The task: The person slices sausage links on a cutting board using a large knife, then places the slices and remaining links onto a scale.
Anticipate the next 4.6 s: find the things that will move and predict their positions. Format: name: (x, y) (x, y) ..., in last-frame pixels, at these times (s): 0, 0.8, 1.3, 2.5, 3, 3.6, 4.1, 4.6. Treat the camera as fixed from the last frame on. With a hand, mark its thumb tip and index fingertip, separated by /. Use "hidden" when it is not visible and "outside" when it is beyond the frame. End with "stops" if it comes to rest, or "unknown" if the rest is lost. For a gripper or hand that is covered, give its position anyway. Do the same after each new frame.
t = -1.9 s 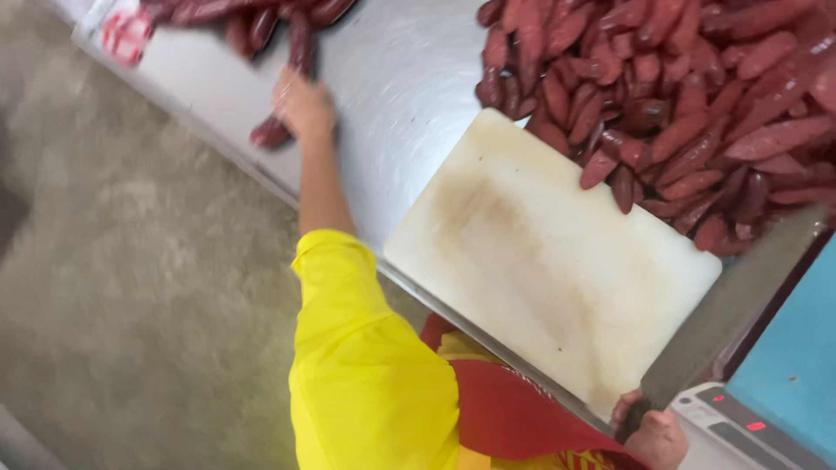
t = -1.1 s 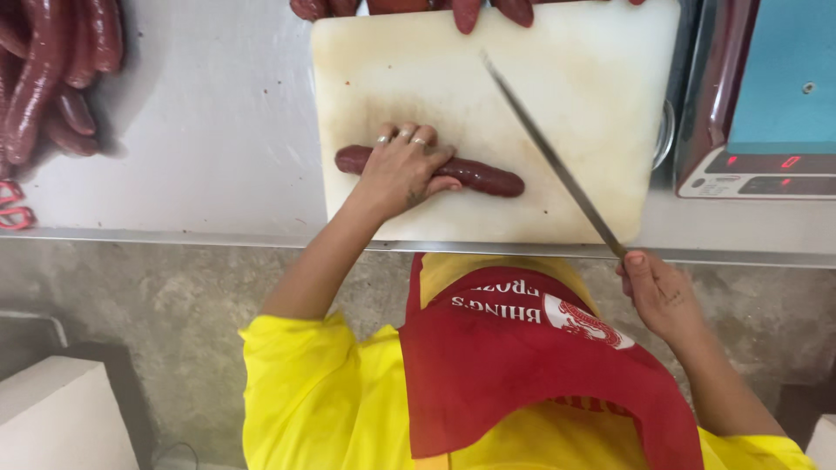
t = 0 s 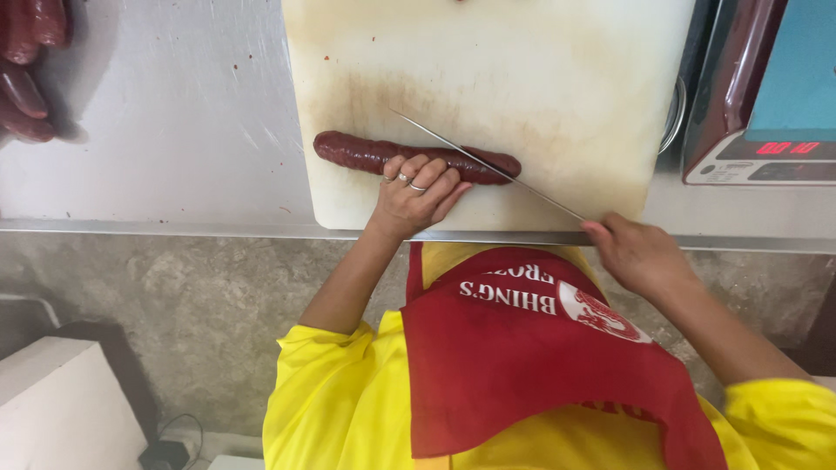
large kitchen knife: (520, 183) (431, 139) (541, 218) (488, 175) (420, 142) (471, 176) (541, 231) (454, 149)
dark red sausage link: (418, 159) (414, 158) (414, 158) (451, 165) (458, 162) (480, 163) (498, 163) (509, 159)
left hand: (466, 179)/(455, 173) (464, 188)/(454, 180) (454, 181)/(443, 177) (446, 189)/(434, 184) (453, 189)/(444, 183) (450, 192)/(452, 186) (444, 189)/(447, 183) (452, 189)/(451, 182)
right hand: (588, 225)/(602, 229) (518, 196)/(539, 201) (608, 278)/(632, 279) (578, 240)/(591, 239) (496, 206)/(523, 207) (545, 236)/(568, 241) (615, 297)/(641, 297) (537, 220)/(541, 213)

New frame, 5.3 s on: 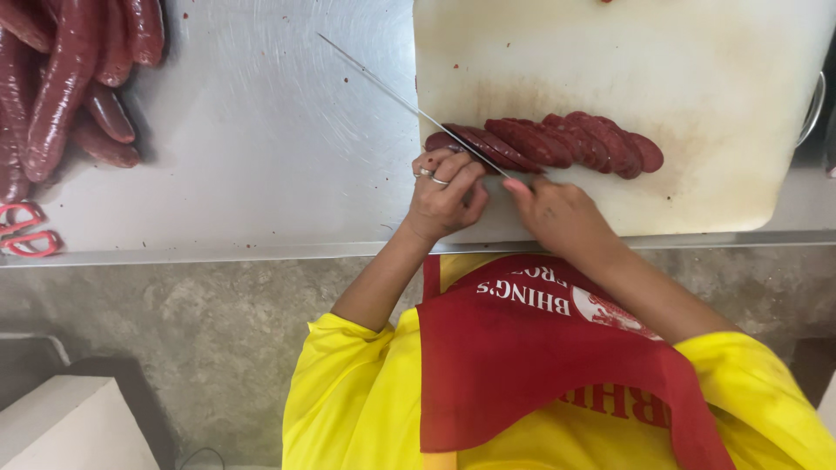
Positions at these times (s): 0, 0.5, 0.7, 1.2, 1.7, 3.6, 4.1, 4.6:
large kitchen knife: (434, 121) (537, 205) (444, 135) (494, 187) (505, 172) outside outside outside
dark red sausage link: (543, 145) (548, 145) (542, 146) (459, 129) (414, 93) hidden hidden hidden
left hand: (479, 180)/(482, 169) (472, 171)/(469, 160) (463, 171)/(460, 159) (385, 161)/(377, 153) (375, 66)/(344, 43) unknown
right hand: (510, 194)/(533, 202) (613, 273)/(637, 275) (522, 208)/(538, 207) (563, 227)/(577, 248) (547, 195)/(539, 245) outside outside outside

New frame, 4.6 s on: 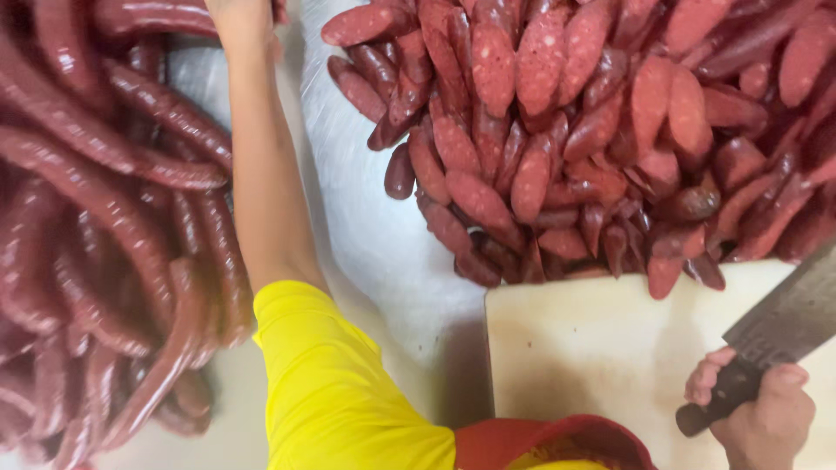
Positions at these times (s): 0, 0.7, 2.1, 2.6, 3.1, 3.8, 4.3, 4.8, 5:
large kitchen knife: (781, 326) outside outside outside outside (772, 469) (792, 443) (779, 427) (675, 424)
long curved sausage link: hidden (625, 301) hidden outside hidden hidden hidden hidden hidden
dark red sausage link: hidden hidden hidden hidden hidden hidden (241, 359) (569, 419) (537, 410)
left hand: outside (517, 401)/(550, 346) unknown
right hand: (804, 370)/(721, 369) outside outside outside outside (773, 447)/(739, 445) (827, 440)/(757, 442) outside outside

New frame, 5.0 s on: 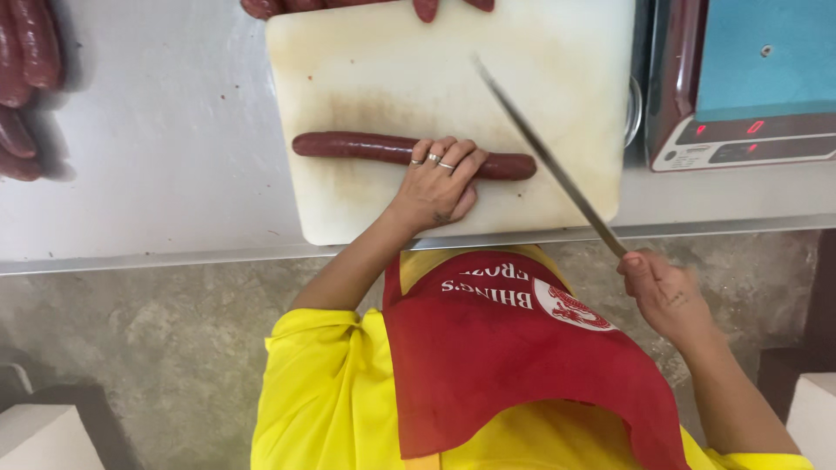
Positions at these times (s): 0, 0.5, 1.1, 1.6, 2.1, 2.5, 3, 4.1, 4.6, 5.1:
large kitchen knife: (564, 180) (562, 211) (556, 230) (459, 164) (400, 133) (539, 216) (485, 180) (378, 127) (439, 166) (515, 209)
dark red sausage link: (413, 151) (377, 146) (387, 149) (393, 150) (396, 146) (414, 149) (432, 151) (449, 145) (461, 153) (477, 149)
left hand: (472, 182)/(481, 152) (458, 176)/(454, 169) (455, 181)/(446, 171) (433, 177)/(421, 166) (433, 173)/(425, 166) (429, 172)/(418, 163) (419, 171)/(410, 162) (409, 172)/(406, 160) (401, 172)/(393, 161) (395, 167)/(389, 157)
right hand: (637, 252)/(626, 271) (650, 262)/(680, 267) (631, 286)/(644, 283) (548, 219)/(561, 221) (476, 183)/(499, 191) (620, 269)/(642, 268) (594, 251)/(574, 219) (465, 179)/(492, 186) (511, 209)/(538, 216) (597, 278)/(620, 265)

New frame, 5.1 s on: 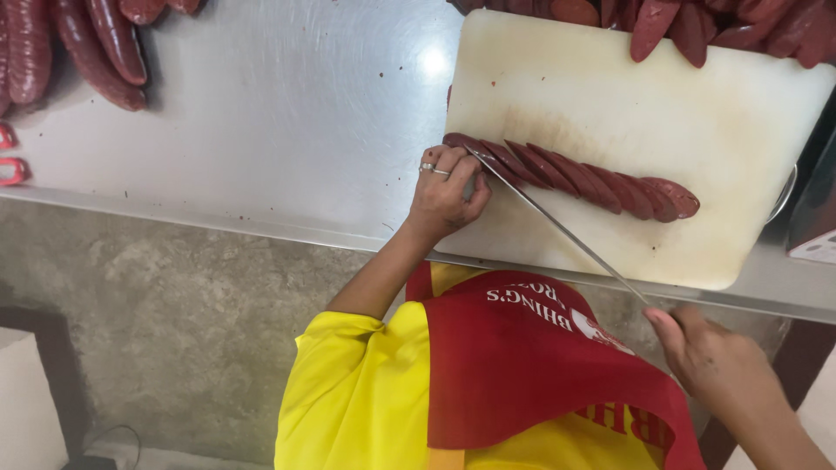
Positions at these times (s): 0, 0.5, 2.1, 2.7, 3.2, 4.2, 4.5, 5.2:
large kitchen knife: (575, 240) (433, 116) outside (774, 57) outside (651, 271) (642, 268) (612, 259)
dark red sausage link: hidden hidden hidden outside (607, 171) (515, 178) (501, 176) (509, 177)
left hand: (478, 174)/(478, 163) (459, 171)/(457, 161) unknown
right hand: (648, 328)/(670, 319) (503, 185)/(519, 208) outside/(740, 93) (745, 175)/(675, 200) (812, 280)/(732, 278) (740, 347)/(746, 351) (717, 336)/(732, 337) (680, 325)/(692, 334)

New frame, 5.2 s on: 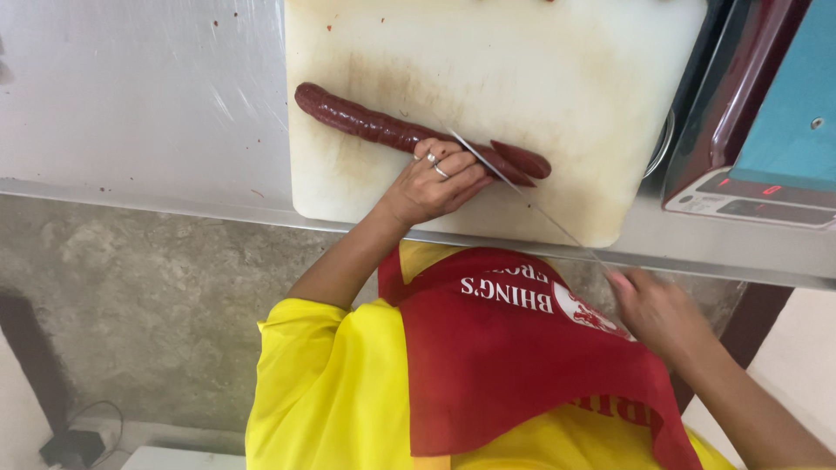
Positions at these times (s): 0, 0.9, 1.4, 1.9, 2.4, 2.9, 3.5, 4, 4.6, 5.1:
large kitchen knife: (546, 215) (446, 112) (466, 140) (552, 219) (529, 200) (456, 117) (432, 104) (547, 230) (542, 228) (443, 111)
dark red sausage link: (422, 138) (448, 141) (461, 143) (484, 150) (518, 163) (539, 163) (562, 166) (575, 173) (579, 178) (567, 175)
left hand: (487, 179)/(482, 173) (473, 176)/(480, 170) (470, 168)/(468, 160) (465, 167)/(463, 160) (465, 171)/(468, 167) (461, 182)/(477, 174) (471, 182)/(480, 175) (476, 171)/(482, 158) (484, 170)/(489, 155) (469, 161)/(471, 151)
right hand: (608, 275)/(621, 283) (538, 198)/(550, 201) (541, 210)/(553, 221) (611, 281)/(631, 286) (603, 279)/(610, 263) (536, 203)/(549, 210) (512, 193)/(533, 202) (615, 315)/(635, 321) (605, 312)/(615, 316) (516, 203)/(528, 208)

